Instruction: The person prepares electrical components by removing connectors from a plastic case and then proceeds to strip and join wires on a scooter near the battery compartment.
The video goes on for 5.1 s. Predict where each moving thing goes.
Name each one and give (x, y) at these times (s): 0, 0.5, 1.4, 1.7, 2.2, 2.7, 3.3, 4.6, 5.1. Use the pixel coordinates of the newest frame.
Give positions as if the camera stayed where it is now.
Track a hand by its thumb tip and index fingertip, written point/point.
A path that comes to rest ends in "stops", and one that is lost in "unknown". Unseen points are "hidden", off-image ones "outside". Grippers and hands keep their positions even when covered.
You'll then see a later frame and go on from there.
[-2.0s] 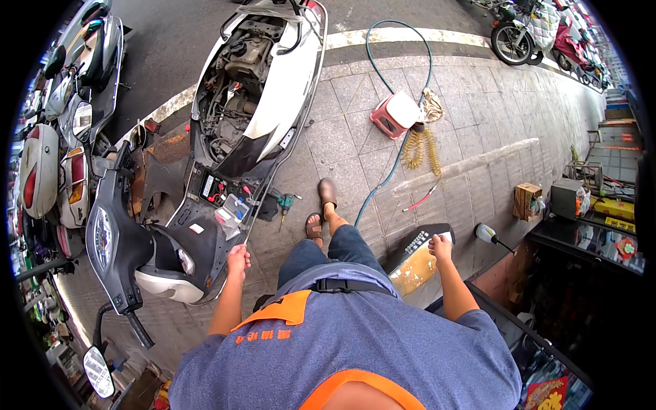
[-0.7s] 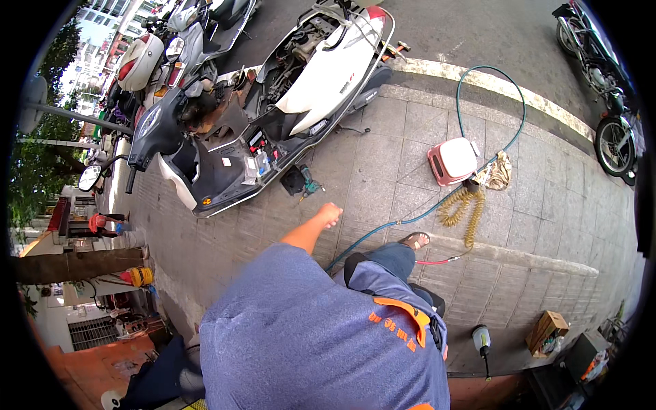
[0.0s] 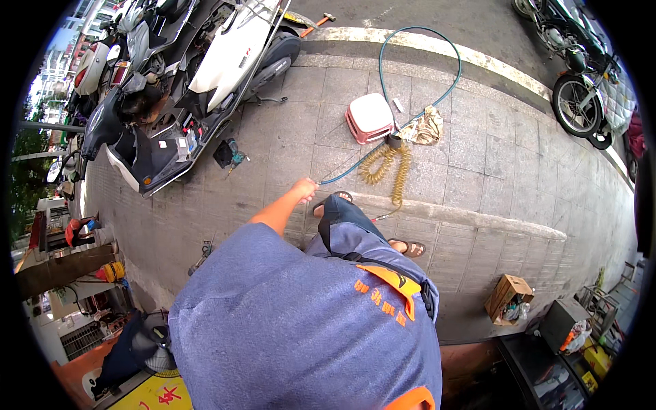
left hand: (320, 185)/(319, 186) (431, 201)/(426, 195) (546, 288)/(543, 284) (519, 339)/(518, 334) (507, 353)/(506, 349) (522, 336)/(520, 332) (510, 344)/(509, 340) outside outside
right hand: (419, 324)/(416, 322) (472, 335)/(472, 330) (433, 339)/(431, 335) (435, 319)/(435, 314) (473, 301)/(472, 297) (444, 304)/(443, 301) (433, 330)/(436, 327) (392, 386)/(393, 384) outside

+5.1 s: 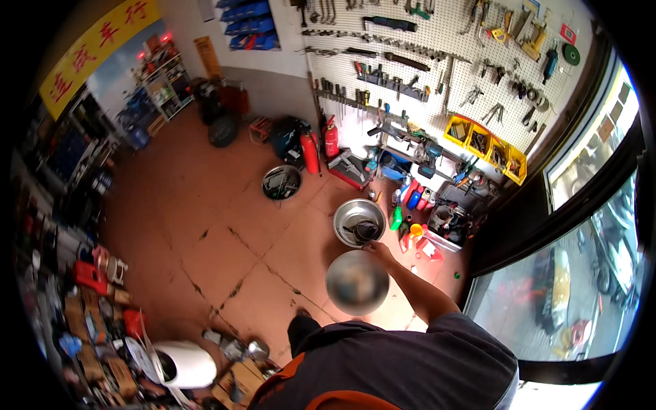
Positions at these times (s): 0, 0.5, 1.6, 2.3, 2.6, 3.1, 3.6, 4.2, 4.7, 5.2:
red and black test lead with probe: hidden hidden hidden hidden hidden hidden (277, 184) (266, 170) (251, 156) (250, 248)
dark flat metal file: hidden hidden (379, 75) (307, 219) (295, 254) (257, 263) (229, 282) (250, 261) (244, 253) (254, 288)
left hand: (274, 368)/(276, 369) (205, 256)/(203, 256) (237, 195)/(237, 200) (257, 143)/(257, 147) (247, 167)/(248, 170) (255, 168)/(254, 172) (276, 185)/(277, 181) (267, 170)/(264, 172) (251, 160)/(249, 165) (246, 244)/(248, 250)
right hand: (368, 248)/(365, 249) (359, 247)/(360, 245) (377, 71)/(380, 72) (303, 219)/(309, 223) (293, 254)/(295, 257) (255, 265)/(256, 267) (230, 280)/(229, 285) (248, 259)/(249, 265) (239, 254)/(246, 256) (254, 296)/(258, 288)

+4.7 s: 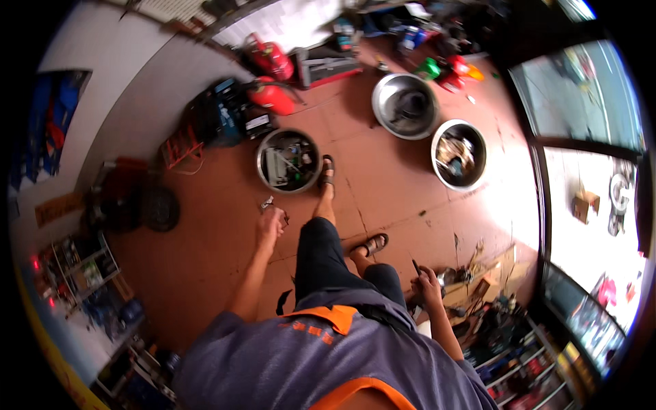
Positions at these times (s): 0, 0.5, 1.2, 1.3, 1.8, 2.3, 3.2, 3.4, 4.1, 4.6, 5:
red and black test lead with probe: (269, 205) (486, 279) (567, 252) (575, 248) (608, 213) (628, 172) (604, 64) hidden hidden hidden hidden
dark flat metal file: (417, 269) (473, 276) (565, 246) (573, 242) (608, 212) (638, 193) hidden hidden hidden hidden hidden
left hand: (279, 210)/(285, 215) (483, 284)/(483, 281) (574, 257)/(570, 259) (582, 249)/(578, 251) (613, 217)/(611, 217) (617, 149)/(616, 147) (598, 65)/(598, 66) unknown
right hand: (422, 277)/(420, 267) (481, 279)/(473, 272) (562, 252)/(561, 246) (572, 247)/(570, 241) (605, 217)/(605, 216) (638, 197)/(636, 193) unknown

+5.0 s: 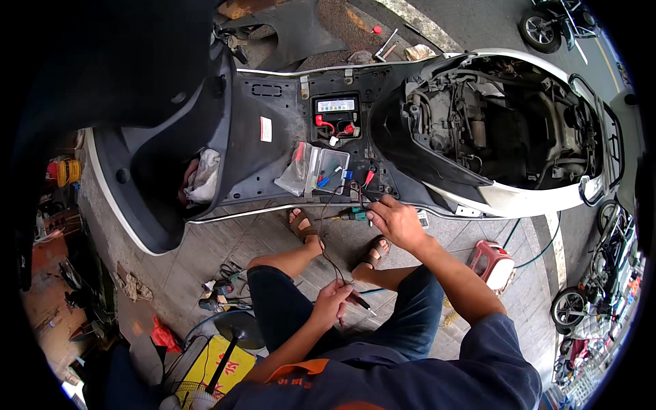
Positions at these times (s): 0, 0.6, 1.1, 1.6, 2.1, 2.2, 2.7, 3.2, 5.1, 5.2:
red and black test lead with probe: (340, 287) (330, 230) (331, 218) (352, 235) (337, 207) (341, 208) (353, 204) (387, 215) (344, 216) (342, 216)
dark flat metal file: (375, 198) (374, 159) hidden hidden hidden hidden hidden hidden (384, 184) (395, 207)
left hand: (349, 286)/(351, 288) (330, 216)/(334, 216) (313, 197)/(317, 193) (339, 207)/(349, 207) (333, 188)/(335, 185) (337, 183)/(338, 181) (343, 170)/(346, 170) (362, 194)/(368, 194) (318, 188)/(330, 188) (314, 188)/(325, 188)
right hand: (373, 216)/(374, 209) (370, 177)/(373, 166) (408, 172)/(407, 166) (360, 178)/(358, 174) (351, 195)/(349, 182) (353, 191)/(350, 178) (359, 171)/(355, 163) (367, 107)/(367, 104) (364, 190)/(369, 178) (380, 211)/(381, 201)

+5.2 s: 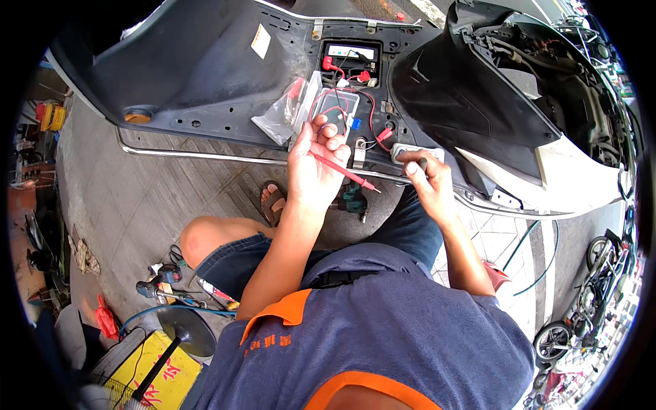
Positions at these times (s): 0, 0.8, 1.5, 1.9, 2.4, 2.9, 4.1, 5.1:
red and black test lead with probe: (340, 171) (389, 183) (363, 177) (389, 171) (345, 151) (321, 120) (288, 106) (394, 158)
dark flat metal file: (422, 165) (417, 179) (395, 172) (420, 186) (373, 181) (355, 101) (308, 79) (392, 143)
left hand: (305, 122)/(323, 120) (373, 177)/(390, 185) (344, 167)/(350, 161) (367, 166)/(366, 163) (329, 140)/(331, 140) (291, 97)/(302, 91) (236, 90)/(255, 87) (359, 154)/(359, 157)
right hand: (401, 168)/(401, 158) (403, 177)/(401, 168) (394, 170)/(394, 160) (421, 186)/(402, 176) (358, 183)/(363, 168) (338, 107)/(333, 93) outside (384, 153)/(378, 150)

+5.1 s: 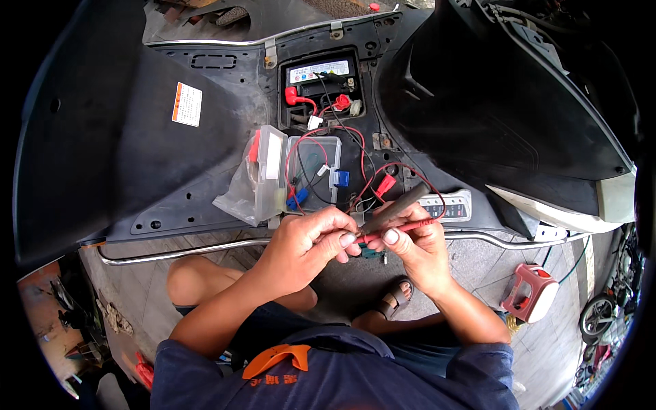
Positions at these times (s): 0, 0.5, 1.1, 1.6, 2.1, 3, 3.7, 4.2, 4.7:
red and black test lead with probe: (402, 229) (415, 206) (425, 207) (426, 230) (433, 220) (427, 218) (424, 215) (420, 218) (423, 225)
dark flat metal file: (396, 208) (398, 173) (422, 158) (438, 217) (456, 206) (447, 209) (444, 202) (442, 205) (442, 214)
red battery wire connector: (342, 102) (342, 102) (342, 102) (342, 102) (339, 101) (316, 90) stops
left hand: (351, 234)/(352, 233) (346, 202)/(344, 198) (378, 205)/(383, 197) (375, 232)/(379, 222) (333, 97)/(337, 89) (314, 82)/(320, 87) (313, 80)/(320, 90) (312, 78)/(318, 88) (307, 81)/(321, 86)
right hand: (385, 229)/(377, 220) (410, 211)/(405, 200) (417, 210)/(420, 196) (416, 229)/(414, 210) (437, 207)/(431, 196) (423, 209)/(423, 196) (425, 203)/(426, 188) (421, 206)/(422, 193) (416, 216)/(421, 202)

